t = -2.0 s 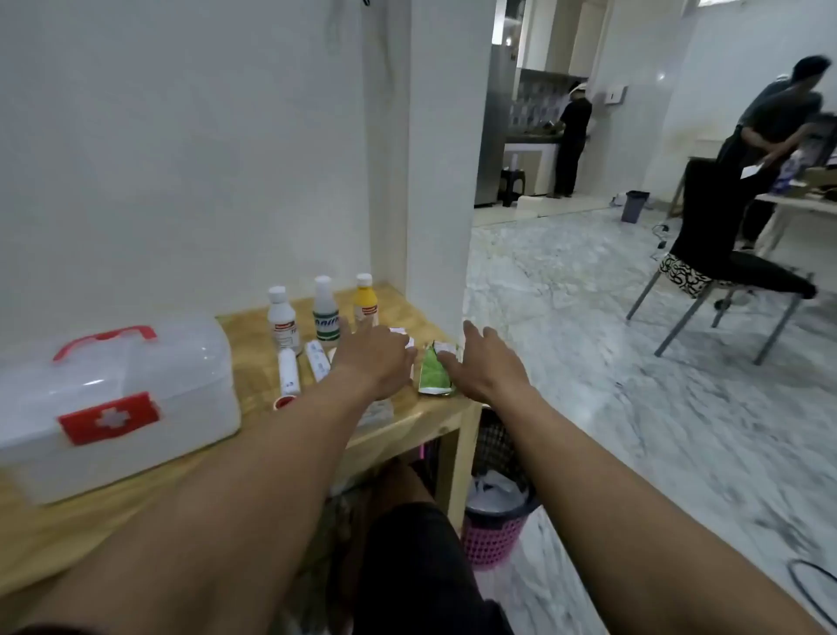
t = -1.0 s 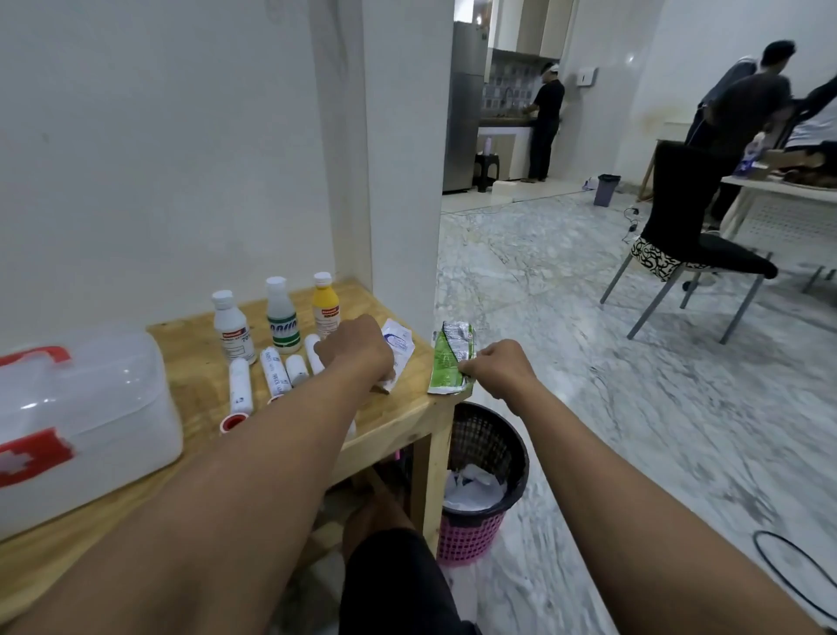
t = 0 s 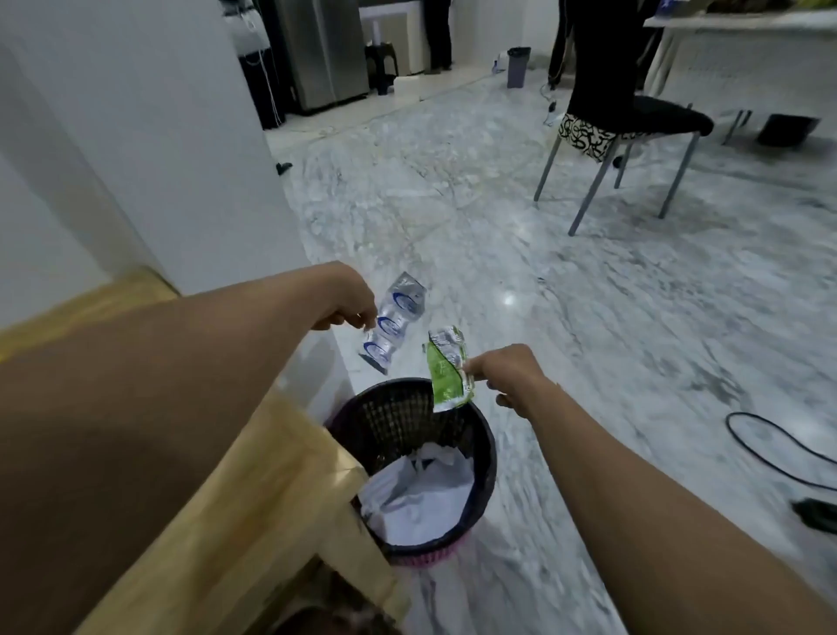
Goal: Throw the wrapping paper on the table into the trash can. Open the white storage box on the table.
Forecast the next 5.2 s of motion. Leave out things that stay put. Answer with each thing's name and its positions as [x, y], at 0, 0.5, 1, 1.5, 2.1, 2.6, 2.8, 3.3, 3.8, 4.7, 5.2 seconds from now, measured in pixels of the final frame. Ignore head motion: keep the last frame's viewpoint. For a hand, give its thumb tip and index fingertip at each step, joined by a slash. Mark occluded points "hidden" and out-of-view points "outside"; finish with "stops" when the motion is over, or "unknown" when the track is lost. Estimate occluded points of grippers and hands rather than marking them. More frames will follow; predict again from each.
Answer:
green foil wrapper: [447, 369] [431, 425] [425, 475] hidden hidden hidden hidden hidden hidden hidden hidden
white and blue wrapper: [392, 322] [385, 390] [416, 505] [416, 505] hidden hidden hidden hidden hidden hidden hidden
left hand: [366, 326]/[361, 324] [372, 381]/[364, 381] [406, 340]/[385, 337] [302, 287]/[286, 235] unknown
right hand: [466, 374]/[471, 376] [446, 439]/[453, 430] [453, 394]/[457, 403] [389, 276]/[404, 249] outside unknown

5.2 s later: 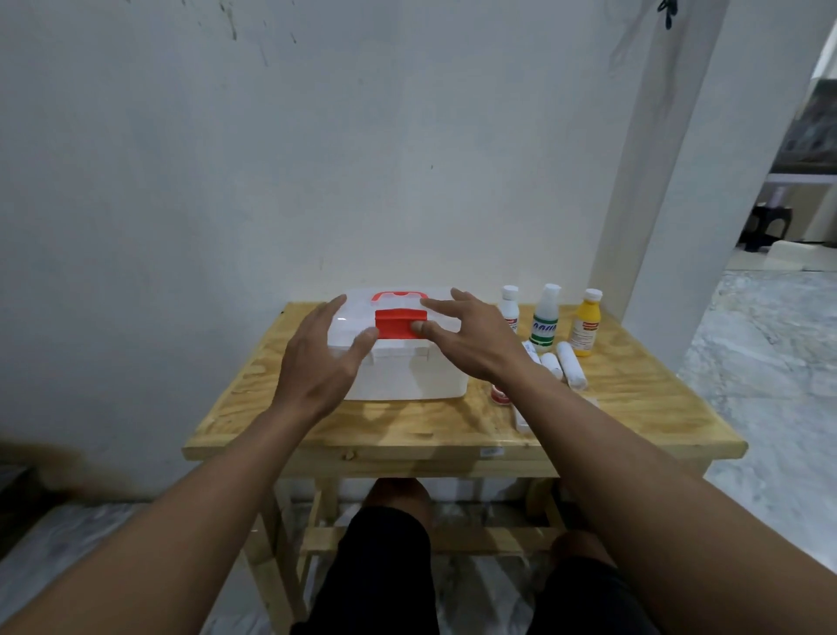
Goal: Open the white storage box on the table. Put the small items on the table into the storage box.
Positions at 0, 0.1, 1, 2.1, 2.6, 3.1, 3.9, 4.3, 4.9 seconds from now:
white first aid box with red latch: [398, 347] [396, 346] [395, 344] [391, 368] [400, 363] stops
flat clear gauze packet: [523, 419] [523, 419] [523, 419] [523, 419] [523, 419] [523, 419] [523, 419] [547, 418] [512, 324]
left hand: [372, 326]/[343, 295] [386, 351]/[340, 293] [327, 240]/[338, 254] [343, 298]/[346, 313] [362, 301]/[351, 300] [373, 317]/[350, 306] [411, 338]/[382, 312] [411, 335]/[379, 316] [391, 329]/[372, 308]
right hand: [415, 320]/[426, 294] [416, 314]/[425, 290] [448, 225]/[451, 225] [452, 305]/[447, 322] [445, 303]/[451, 309] [444, 321]/[451, 322] [546, 400]/[546, 364] [574, 438]/[567, 395] [520, 343]/[539, 323]

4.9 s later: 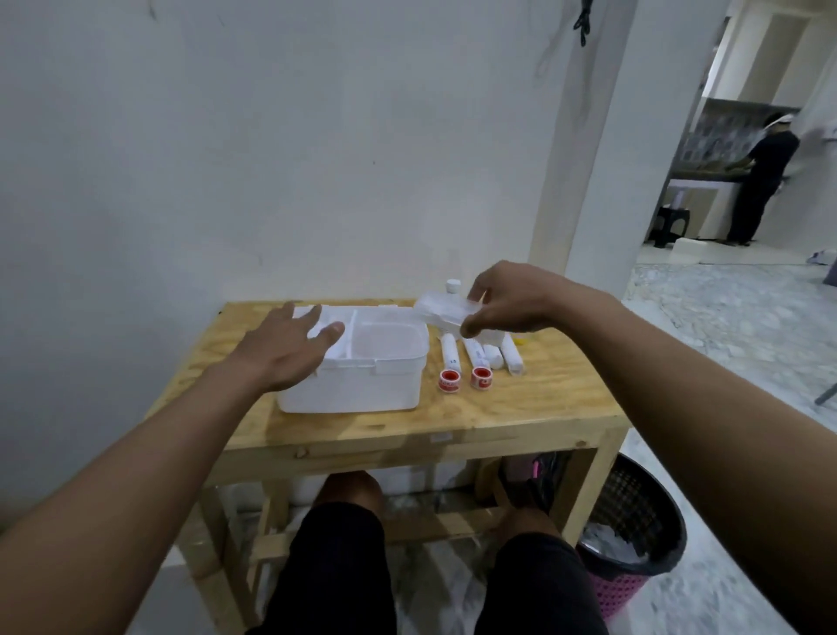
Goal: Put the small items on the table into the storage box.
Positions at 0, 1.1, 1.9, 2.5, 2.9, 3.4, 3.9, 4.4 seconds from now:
flat clear gauze packet: [454, 314] hidden hidden hidden [383, 357] hidden hidden hidden
left hand: [337, 323]/[317, 304] [318, 325]/[311, 301] [319, 326]/[313, 303] [323, 325]/[312, 302] [325, 325]/[309, 305] [428, 355]/[420, 328] [490, 420]/[472, 384] [481, 400]/[456, 376]
right hand: [461, 331]/[477, 312] [353, 367]/[377, 352] [357, 361]/[374, 352] [353, 369]/[356, 369] [389, 306]/[380, 318] [471, 306]/[454, 287] [498, 369]/[477, 355] [487, 382]/[489, 377]

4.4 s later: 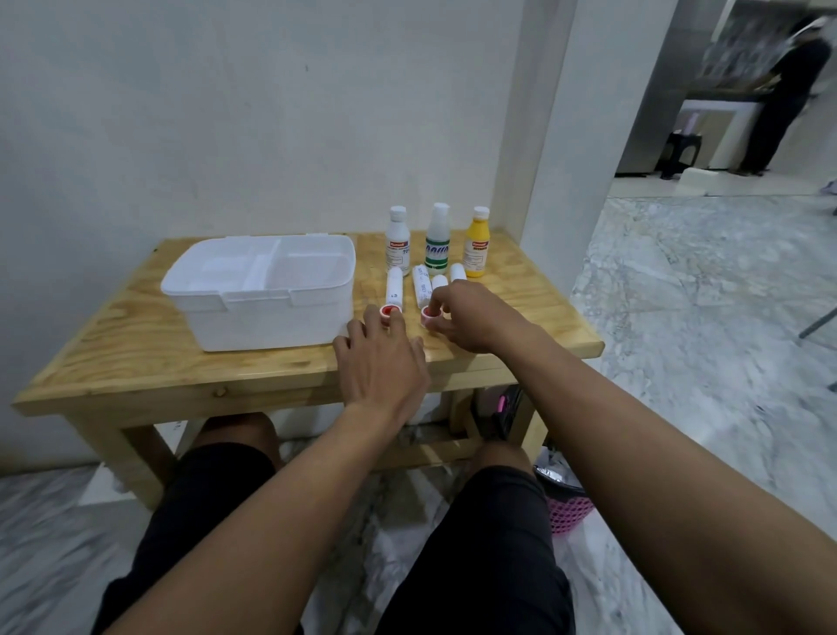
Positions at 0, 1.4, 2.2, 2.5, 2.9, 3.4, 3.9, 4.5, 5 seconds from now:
red and white tape roll: [390, 313] [251, 236] [183, 273] [185, 278] [188, 284] stops
red and white tape roll: [430, 314] [325, 226] [222, 261] [218, 268] [221, 274] stops
left hand: [416, 335]/[393, 311] [256, 240]/[249, 228] [182, 273]/[185, 259] [177, 273]/[190, 267] [218, 313]/[190, 263] [215, 308]/[184, 262] [284, 227]/[245, 175] [445, 289]/[438, 260] [454, 292]/[449, 291]
right hand: [425, 316]/[431, 312] [314, 235]/[319, 228] [206, 263]/[220, 251] [203, 272]/[218, 257] [218, 281]/[221, 265] [215, 272]/[221, 255] [334, 225]/[333, 206] [472, 270]/[470, 249] [481, 286]/[461, 277]

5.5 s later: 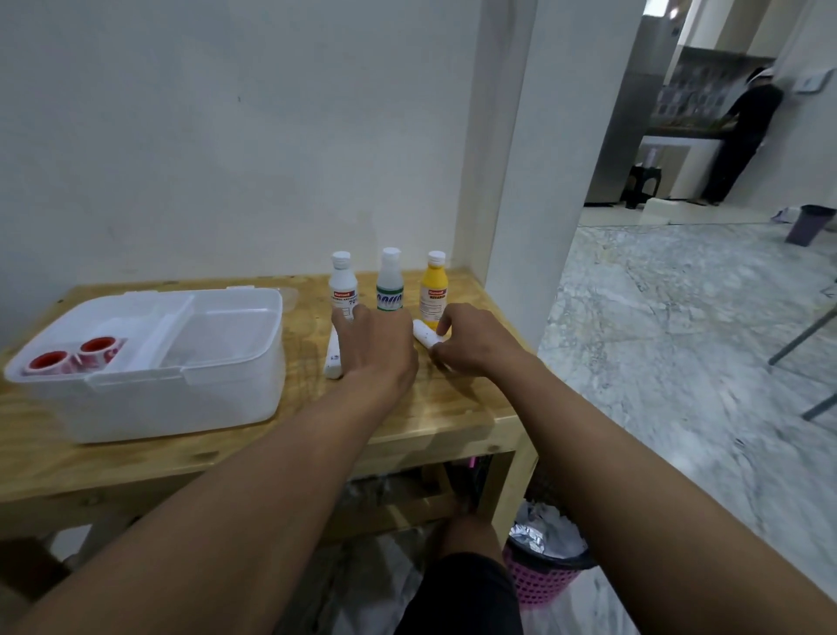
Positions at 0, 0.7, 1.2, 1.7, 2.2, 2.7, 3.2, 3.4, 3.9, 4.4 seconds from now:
white bandage roll: [362, 347] [362, 347] [362, 347] [362, 347] [362, 347] [362, 347] [362, 347] [362, 347] [362, 350] [386, 341]
short white bandage roll: hidden hidden [136, 290] [110, 327] hidden hidden hidden hidden [96, 332] [96, 332]
white bandage roll: [428, 336] [377, 285] [201, 286] [139, 346] stops
left hand: [402, 341]/[399, 337] [306, 266]/[305, 260] [112, 278]/[115, 276] [94, 305]/[94, 299] [108, 312]/[96, 307] [134, 260]/[145, 270] [335, 332]/[338, 308] [356, 365]/[353, 334] [350, 366]/[343, 341] [338, 375]/[332, 365]
right hand: [424, 333]/[441, 333] [385, 292]/[389, 300] [210, 293]/[231, 295] [141, 318]/[162, 321] [139, 328]/[138, 322] [218, 285]/[218, 292] [369, 325]/[374, 320] [378, 329]/[381, 323] [380, 350]/[351, 336] [386, 344]/[386, 347]

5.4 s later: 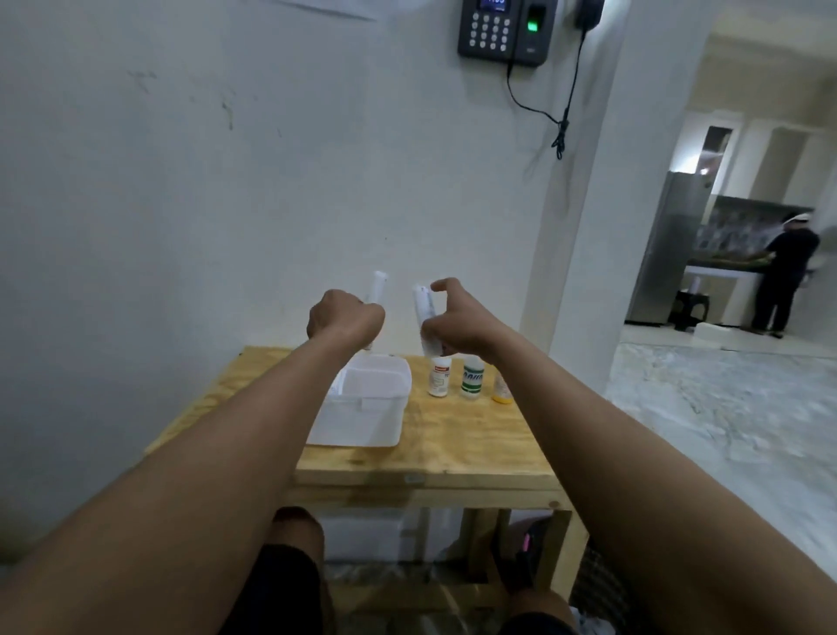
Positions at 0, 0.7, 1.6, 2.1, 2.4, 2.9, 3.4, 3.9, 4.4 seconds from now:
white bandage roll: [375, 299] [367, 329] [362, 365] [357, 382] stops
white bandage roll: [426, 319] [389, 353] [392, 377] [389, 384] stops
left hand: [367, 318]/[369, 329] [373, 331]/[369, 332] [377, 359]/[370, 351] [374, 377]/[366, 366] [377, 380]/[365, 367] [381, 369]/[365, 371] [374, 364]/[362, 373] [374, 354]/[364, 364] [431, 331]/[430, 308]
right hand: [432, 328]/[434, 287] [389, 342]/[392, 328] [389, 373]/[387, 360] [391, 378]/[382, 372] [387, 382]/[380, 377] [381, 381]/[382, 380] [387, 378]/[378, 377] [392, 369]/[380, 369] [463, 333]/[453, 310]

